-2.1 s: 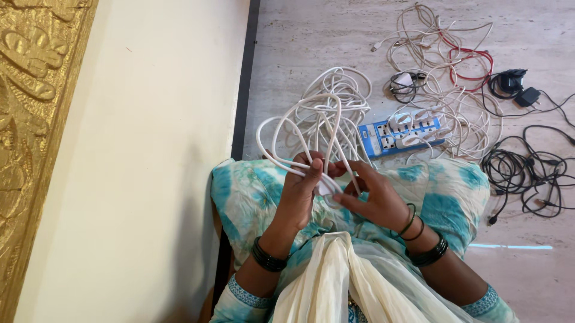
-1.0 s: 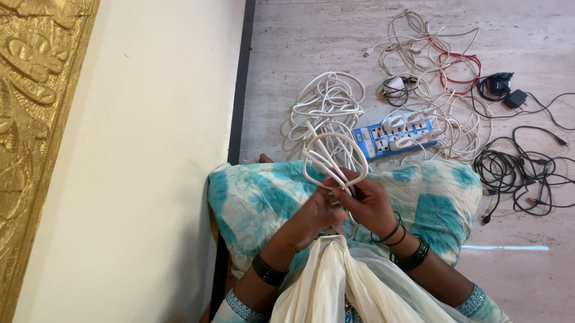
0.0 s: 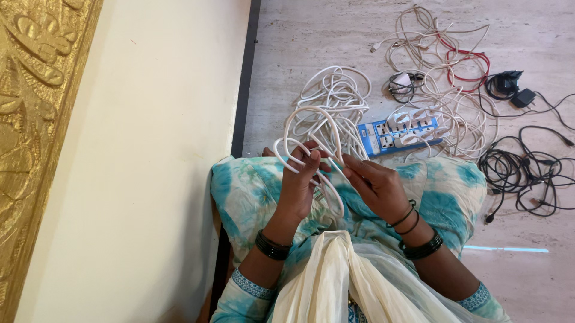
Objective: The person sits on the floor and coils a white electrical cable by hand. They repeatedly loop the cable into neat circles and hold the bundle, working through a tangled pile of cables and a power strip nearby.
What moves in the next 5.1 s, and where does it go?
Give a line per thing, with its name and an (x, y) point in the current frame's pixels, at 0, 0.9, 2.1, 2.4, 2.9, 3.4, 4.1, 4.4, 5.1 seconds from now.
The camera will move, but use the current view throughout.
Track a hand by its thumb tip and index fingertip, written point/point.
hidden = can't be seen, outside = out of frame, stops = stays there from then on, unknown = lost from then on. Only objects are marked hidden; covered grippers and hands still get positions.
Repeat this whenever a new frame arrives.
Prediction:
thick white power cable: (310, 157) (325, 152) (308, 154) (248, 150) (330, 155) (288, 153) (244, 186) (175, 251) (320, 167)
left hand: (315, 152)/(318, 143) (323, 152)/(334, 147) (324, 153)/(320, 145) (261, 136)/(258, 129) (351, 164)/(348, 150) (313, 139)/(305, 126) (267, 182)/(269, 159) (190, 264)/(196, 231) (331, 180)/(322, 175)
right hand: (347, 174)/(345, 157) (332, 194)/(337, 175) (345, 176)/(342, 165) (422, 142)/(420, 131) (432, 231)/(418, 210) (381, 260)/(365, 226) (377, 173)/(390, 141) (328, 186)/(327, 170) (337, 182)/(338, 171)

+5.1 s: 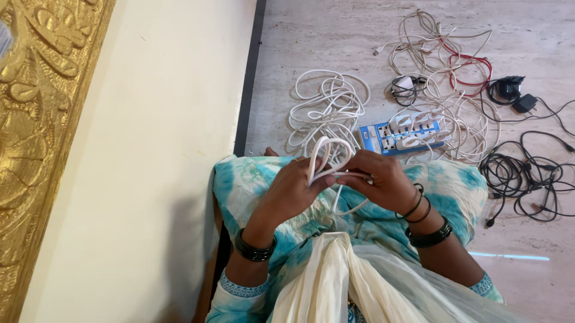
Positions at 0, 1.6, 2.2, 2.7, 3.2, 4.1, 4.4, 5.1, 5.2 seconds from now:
thick white power cable: (325, 166) (252, 143) (240, 151) (250, 162) (279, 167) (263, 133) (257, 143) (310, 152) (310, 152)
left hand: (335, 179)/(327, 174) (278, 134)/(275, 134) (243, 135)/(247, 142) (267, 141)/(268, 147) (301, 155)/(297, 156) (277, 117)/(276, 115) (259, 114)/(265, 118) (317, 149)/(317, 134) (325, 151)/(317, 131)
right hand: (342, 181)/(342, 170) outside/(360, 2) (451, 210)/(443, 177) (418, 256)/(401, 217) unknown

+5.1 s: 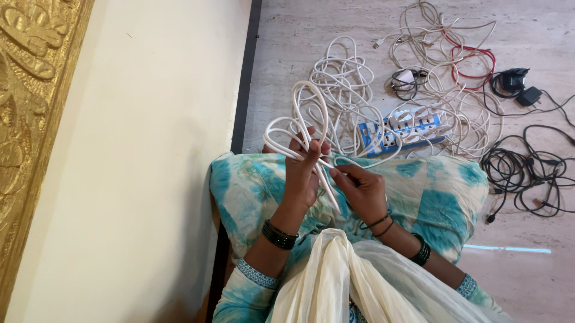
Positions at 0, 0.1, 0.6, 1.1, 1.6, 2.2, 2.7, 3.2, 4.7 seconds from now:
thick white power cable: (307, 148) (307, 148) (287, 145) (197, 160) (284, 156) (290, 155) (197, 157) (292, 142) (263, 146)
left hand: (314, 145)/(314, 129) (322, 147)/(314, 126) (295, 137)/(294, 123) (174, 144)/(191, 115) (316, 165)/(304, 160) (307, 150)/(306, 151) (191, 129)/(206, 129) (316, 146)/(313, 139) (248, 128)/(271, 122)
right hand: (336, 174)/(337, 170) (330, 178)/(331, 173) (327, 185)/(331, 181) (376, 177)/(372, 172) (402, 145)/(386, 159) (337, 183)/(334, 167) (428, 170)/(423, 161) (458, 157)/(446, 160) (367, 156)/(354, 141)

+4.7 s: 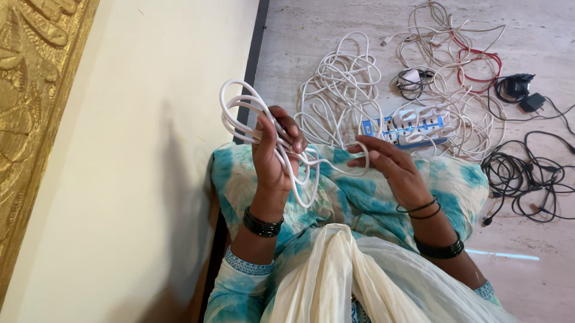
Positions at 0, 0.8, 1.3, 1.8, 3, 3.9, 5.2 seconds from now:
thick white power cable: (271, 139) (300, 141) (306, 136) (341, 161) (320, 147) (315, 139) (308, 136)
left hand: (259, 119)/(282, 115) (290, 143)/(311, 111) (325, 134)/(318, 115) (356, 170)/(360, 159) (337, 153)/(335, 141) (335, 139)/(326, 121) (303, 109)/(318, 108)
right hand: (374, 155)/(361, 140) (329, 182)/(332, 174) (338, 183)/(337, 170) (425, 129)/(405, 109) (406, 117)/(411, 86) (342, 188)/(337, 176) (371, 158)/(367, 148)

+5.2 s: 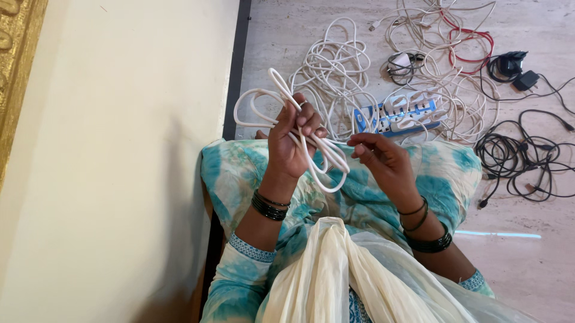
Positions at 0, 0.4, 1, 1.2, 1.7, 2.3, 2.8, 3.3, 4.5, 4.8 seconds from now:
thick white power cable: (295, 130) (278, 173) (191, 152) (236, 140) (252, 139) (288, 166) (295, 153) (319, 148) (154, 263) (162, 245)
left hand: (286, 103)/(302, 100) (294, 202)/(306, 189) (224, 150)/(234, 143) (264, 135)/(264, 138) (255, 121)/(276, 115) (301, 180)/(315, 184) (318, 161)/(323, 157) (350, 164)/(345, 142) (104, 284)/(161, 280) (169, 249)/(207, 235)
right hand: (361, 148)/(356, 139) (323, 144)/(326, 114) (335, 159)/(330, 154) (332, 149)/(325, 147) (307, 198)/(306, 192) (337, 145)/(357, 112) (334, 155)/(329, 159) (344, 140)/(341, 135) (320, 160)/(313, 144) (358, 63)/(357, 51)

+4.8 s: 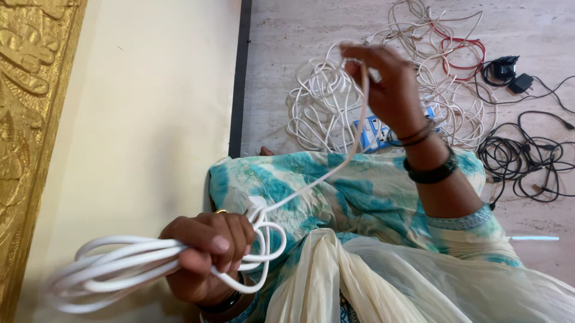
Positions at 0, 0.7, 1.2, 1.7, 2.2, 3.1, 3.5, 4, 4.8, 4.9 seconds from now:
thick white power cable: (175, 258) (234, 184) (261, 166) (312, 160) (333, 174) (219, 268) (207, 208) (253, 174) (319, 179) (319, 178)
left hand: (183, 261)/(218, 246) (263, 166)/(274, 166) (288, 145)/(297, 146) (336, 151)/(339, 151) (357, 176)/(361, 177) (233, 283)/(258, 250) (238, 195)/(249, 182) (276, 157)/(285, 149) (345, 182)/(341, 164) (346, 179)/(345, 161)
right hand: (351, 74)/(350, 63) (433, 97)/(434, 69) (508, 111)/(513, 69) (347, 117)/(342, 91) (381, 71)/(377, 42) (342, 110)/(351, 107) (395, 83)/(392, 81) (368, 212)/(347, 189) (366, 127)/(352, 130) (351, 138)/(339, 139)

